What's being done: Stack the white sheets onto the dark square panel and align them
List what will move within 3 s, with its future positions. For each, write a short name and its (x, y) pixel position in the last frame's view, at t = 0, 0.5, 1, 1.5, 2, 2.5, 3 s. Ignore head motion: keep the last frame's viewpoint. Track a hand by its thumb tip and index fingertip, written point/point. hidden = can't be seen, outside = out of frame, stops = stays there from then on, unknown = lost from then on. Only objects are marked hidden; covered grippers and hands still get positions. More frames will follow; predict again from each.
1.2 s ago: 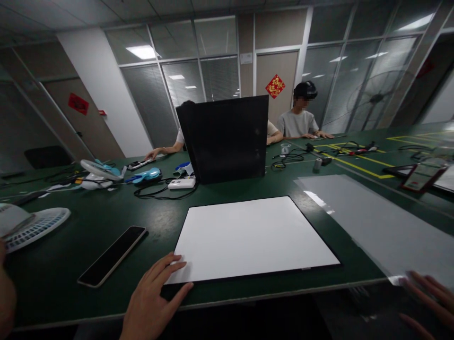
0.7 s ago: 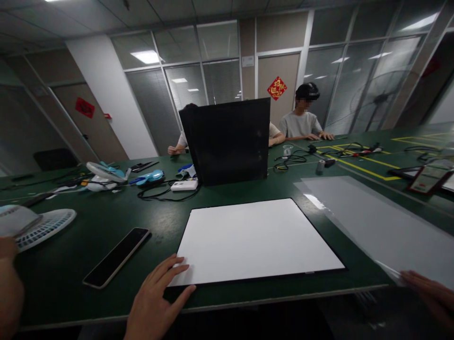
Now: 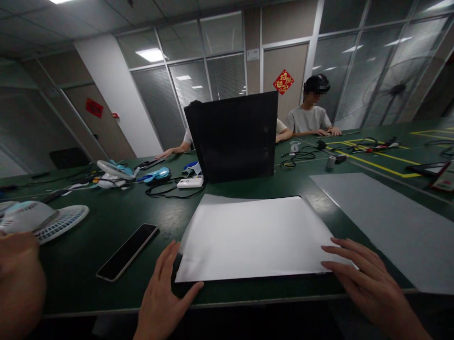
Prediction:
translucent white sheet: (379, 218) (379, 218) (379, 218) (345, 223) (263, 237) (260, 236) (259, 237)
left hand: (194, 275)/(178, 244) (199, 282)/(197, 260) (199, 282)/(198, 262) (199, 281)/(196, 256) (198, 280)/(194, 254) (199, 281)/(195, 257) (199, 279)/(189, 248)
right hand: (337, 271)/(324, 265) (337, 274)/(328, 263) (389, 295)/(393, 252) (403, 293)/(376, 266) (357, 276)/(340, 258) (348, 283)/(329, 254) (340, 277)/(345, 243)

